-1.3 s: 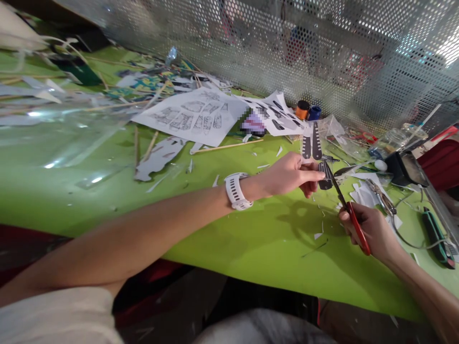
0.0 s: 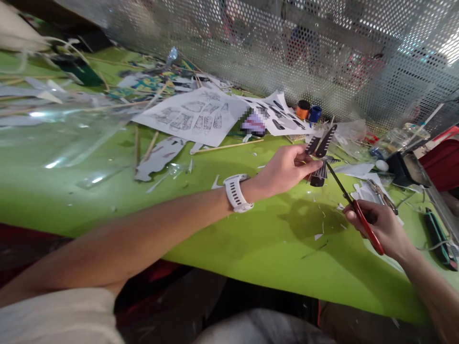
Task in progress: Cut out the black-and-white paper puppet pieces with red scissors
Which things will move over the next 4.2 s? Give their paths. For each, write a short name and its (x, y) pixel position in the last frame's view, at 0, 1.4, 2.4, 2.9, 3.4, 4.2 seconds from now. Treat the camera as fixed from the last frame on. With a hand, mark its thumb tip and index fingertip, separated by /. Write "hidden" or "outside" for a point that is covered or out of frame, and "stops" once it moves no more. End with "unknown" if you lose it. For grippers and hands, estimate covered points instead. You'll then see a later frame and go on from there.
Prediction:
red-handled scissors: (355, 205) (357, 204) (358, 204) (358, 203) (357, 204) (367, 197)
small black striped puppet piece: (318, 176) (322, 165) (324, 164) (324, 167) (323, 169) (316, 167)
clear sheet with black-and-white puppet pieces: (323, 141) (343, 143) (350, 147) (354, 158) (348, 170) (337, 185)
left hand: (323, 165)/(317, 164) (325, 169)/(320, 175) (324, 172)/(320, 178) (322, 174)/(320, 178) (323, 175)/(322, 180) (322, 166)/(323, 169)
right hand: (337, 217)/(349, 225) (338, 211)/(355, 223) (340, 211)/(350, 219) (339, 211)/(350, 219) (339, 213)/(350, 221) (351, 203)/(355, 214)

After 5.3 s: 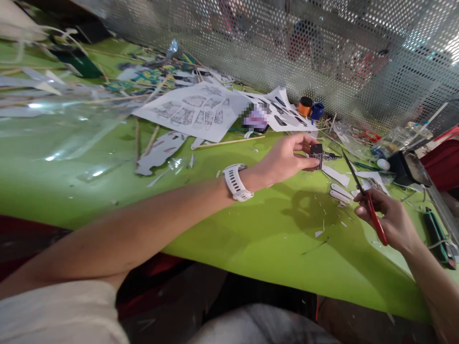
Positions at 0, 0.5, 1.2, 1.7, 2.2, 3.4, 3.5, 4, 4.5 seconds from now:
red-handled scissors: (365, 196) (356, 201) (357, 202) stops
small black striped puppet piece: (316, 157) (321, 155) (324, 159) (325, 160) (325, 160) (331, 167) (332, 167) (332, 170) (332, 175)
left hand: (321, 164)/(319, 151) (327, 159)/(319, 155) (328, 166)/(322, 161) (331, 167)/(324, 162) (332, 168)/(325, 164) (337, 174)/(332, 174) (338, 175)/(332, 174) (339, 178)/(333, 177) (339, 182)/(334, 182)
right hand: (348, 206)/(353, 206) (338, 210)/(348, 214) (338, 211)/(350, 218) (339, 211)/(350, 218) (341, 210)/(351, 218) (341, 213)/(353, 220) stops

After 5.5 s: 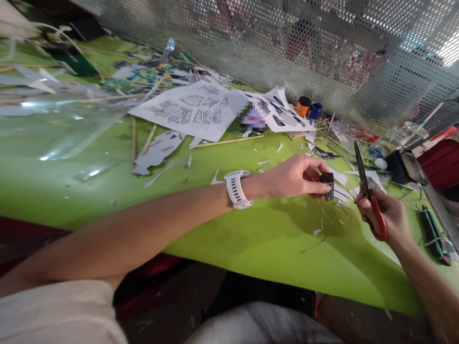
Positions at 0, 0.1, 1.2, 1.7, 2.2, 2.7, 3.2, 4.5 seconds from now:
red-handled scissors: (368, 193) (373, 192) (386, 199) (381, 198) (379, 192) (378, 191) (369, 197) (358, 194)
small black striped puppet piece: (328, 185) (328, 185) (338, 202) (336, 205) (339, 194) (339, 194) (335, 201) (316, 157)
left hand: (334, 194)/(329, 187) (331, 196)/(328, 190) (338, 207)/(345, 200) (336, 206)/(337, 205) (325, 175)/(318, 175) (312, 183)/(314, 185) (326, 197)/(336, 194) (324, 162)/(319, 161)
right hand: (354, 198)/(355, 207) (362, 204)/(355, 200) (339, 210)/(353, 209) (335, 212)/(349, 208) (339, 204)/(351, 202) (337, 205)/(349, 201) (335, 210)/(343, 206) (343, 203)/(354, 207)

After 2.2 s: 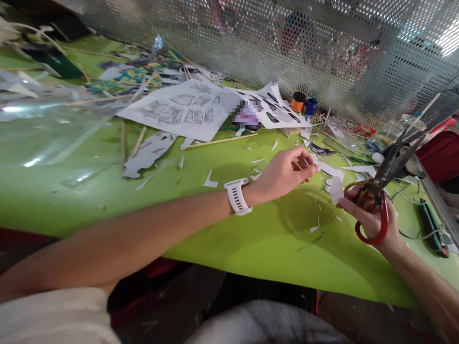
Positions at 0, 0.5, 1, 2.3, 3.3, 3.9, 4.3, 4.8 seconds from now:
red-handled scissors: (377, 187) (376, 186) (366, 192) (355, 189) (359, 197) stops
small black striped puppet piece: (336, 190) (336, 190) (332, 198) (312, 154) (326, 158) stops
left hand: (321, 171)/(314, 172) (309, 180)/(311, 182) (323, 193)/(332, 190) (319, 158)/(314, 157) (320, 164)/(329, 154) (323, 165)/(330, 157) stops
right hand: (336, 201)/(348, 198) (334, 201)/(347, 197) (332, 207)/(341, 202) (340, 199)/(352, 202) (347, 206)/(359, 209) (348, 205)/(355, 205) stops

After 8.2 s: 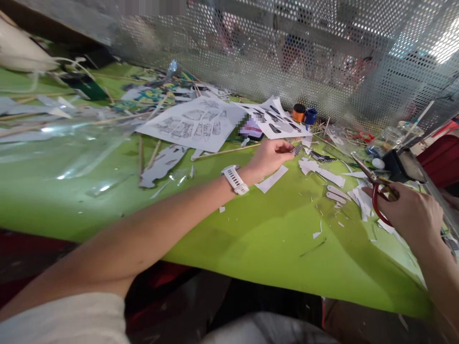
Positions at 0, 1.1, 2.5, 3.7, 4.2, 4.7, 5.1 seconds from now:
red-handled scissors: (374, 181) (355, 186) (426, 171) hidden (415, 170) (377, 179) (371, 179)
small black striped puppet piece: (296, 150) (295, 152) (295, 148) (293, 157) stops
clear sheet with black-and-white puppet pieces: (330, 183) (330, 183) (386, 153) hidden (394, 156) (336, 183) (333, 195)
left hand: (293, 156)/(295, 154) (294, 155)/(297, 153) (292, 154)/(289, 147) (286, 156)/(291, 157) (317, 181)/(317, 157) (325, 202)/(329, 194) (323, 202)/(331, 185)
right hand: (364, 185)/(383, 200) (338, 191)/(349, 191) (397, 170)/(416, 168) unknown

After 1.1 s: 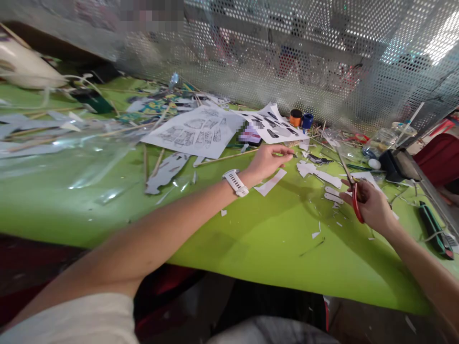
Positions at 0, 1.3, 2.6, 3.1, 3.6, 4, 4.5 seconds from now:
red-handled scissors: (353, 186) (419, 168) hidden (406, 168) (372, 178) (366, 179) (354, 187)
small black striped puppet piece: (293, 155) (293, 152) (291, 160) stops
clear sheet with black-and-white puppet pieces: (327, 183) (378, 153) hidden (380, 156) (330, 183) (328, 195) (323, 213)
left hand: (292, 158)/(295, 156) (290, 157)/(287, 151) (285, 159)/(289, 160) (315, 182)/(314, 159) (323, 202)/(327, 195) (321, 202)/(329, 186) (324, 212)/(331, 197)
right hand: (336, 192)/(347, 191) (392, 169)/(410, 166) unknown

